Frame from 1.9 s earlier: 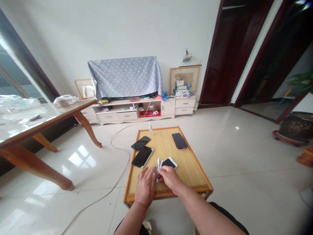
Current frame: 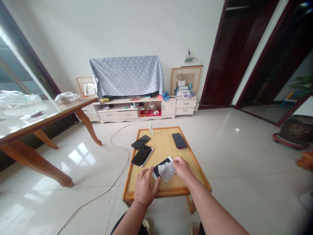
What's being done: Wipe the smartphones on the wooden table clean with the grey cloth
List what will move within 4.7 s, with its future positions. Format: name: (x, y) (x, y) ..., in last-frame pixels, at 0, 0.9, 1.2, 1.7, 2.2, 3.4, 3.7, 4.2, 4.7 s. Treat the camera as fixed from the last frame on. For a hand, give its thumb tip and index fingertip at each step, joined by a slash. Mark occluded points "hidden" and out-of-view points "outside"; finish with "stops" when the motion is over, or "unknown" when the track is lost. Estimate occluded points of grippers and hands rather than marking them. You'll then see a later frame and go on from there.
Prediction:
grey cloth: (167, 171) (167, 160) (156, 167) (170, 163) (162, 173) (169, 163) (166, 172) (166, 167) (168, 162)
right hand: (172, 162)/(173, 161) (163, 169)/(164, 163) (152, 178)/(152, 169) (164, 173)/(165, 168) (171, 163)/(168, 160) (163, 173)/(164, 165) (172, 165)/(169, 161) (169, 165)/(167, 166) (168, 167)/(165, 166)

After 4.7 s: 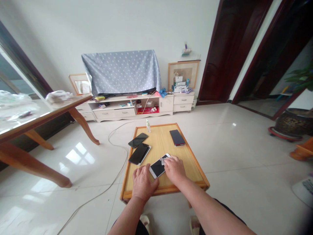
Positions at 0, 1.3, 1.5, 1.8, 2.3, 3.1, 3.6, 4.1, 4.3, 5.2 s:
grey cloth: (165, 161) (164, 165) (164, 165) (160, 165) (164, 162) (156, 165) (168, 158) (171, 161) (170, 164) (173, 156)
right hand: (165, 165)/(162, 164) (162, 170)/(163, 160) (159, 173)/(160, 164) (158, 174)/(158, 165) (160, 169)/(161, 163) (156, 169)/(155, 162) (162, 167)/(162, 159) (168, 170)/(168, 162) (167, 175)/(166, 165) (170, 165)/(169, 157)

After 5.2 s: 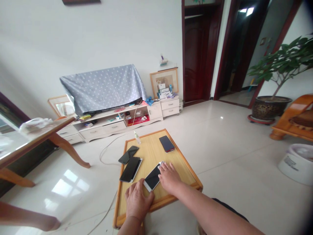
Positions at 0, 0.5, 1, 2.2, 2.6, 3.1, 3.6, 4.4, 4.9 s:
grey cloth: (162, 165) (151, 177) (147, 181) (160, 167) (157, 165) (152, 170) (149, 176) (164, 168) (157, 173)
right hand: (160, 175)/(159, 167) (149, 185)/(149, 176) (146, 189)/(144, 178) (153, 179)/(154, 172) (151, 178)/(150, 172) (149, 184)/(146, 176) (148, 189)/(145, 182) (156, 180)/(156, 176) (152, 183)/(153, 178)

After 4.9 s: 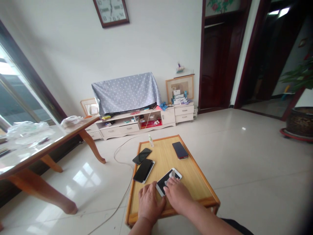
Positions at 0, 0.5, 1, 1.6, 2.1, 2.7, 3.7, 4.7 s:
grey cloth: (171, 177) (166, 178) (161, 179) (174, 171) (179, 170) (165, 180) hidden (173, 169)

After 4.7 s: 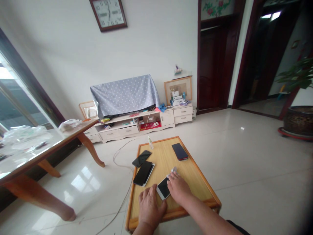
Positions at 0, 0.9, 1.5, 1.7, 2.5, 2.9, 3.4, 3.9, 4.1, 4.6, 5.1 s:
grey cloth: (174, 172) (177, 175) (179, 172) (168, 181) (164, 183) (165, 178) (161, 180) (164, 184) (167, 183) (173, 178) (173, 182)
right hand: (167, 184)/(166, 179) (169, 186)/(169, 181) (172, 181)/(172, 176) (165, 193)/(164, 185) (161, 194)/(160, 187) (161, 190)/(160, 184) (159, 193)/(157, 186) (162, 199)/(160, 191) (164, 197)/(162, 191) (171, 192)/(167, 187) (173, 177)/(172, 175)

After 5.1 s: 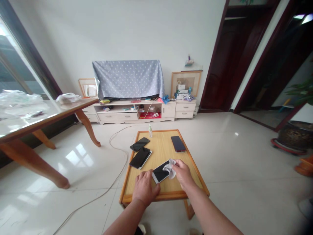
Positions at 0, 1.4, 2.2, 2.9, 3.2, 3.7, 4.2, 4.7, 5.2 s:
grey cloth: (170, 168) (157, 173) (167, 164) (169, 161) (160, 171) (160, 169) (164, 171) (166, 174) (168, 170)
right hand: (170, 164)/(170, 162) (155, 177)/(152, 172) (162, 172)/(161, 165) (163, 168)/(161, 162) (156, 177)/(154, 169) (157, 176)/(154, 168) (161, 178)/(159, 172) (164, 183)/(162, 178) (165, 177)/(163, 172)

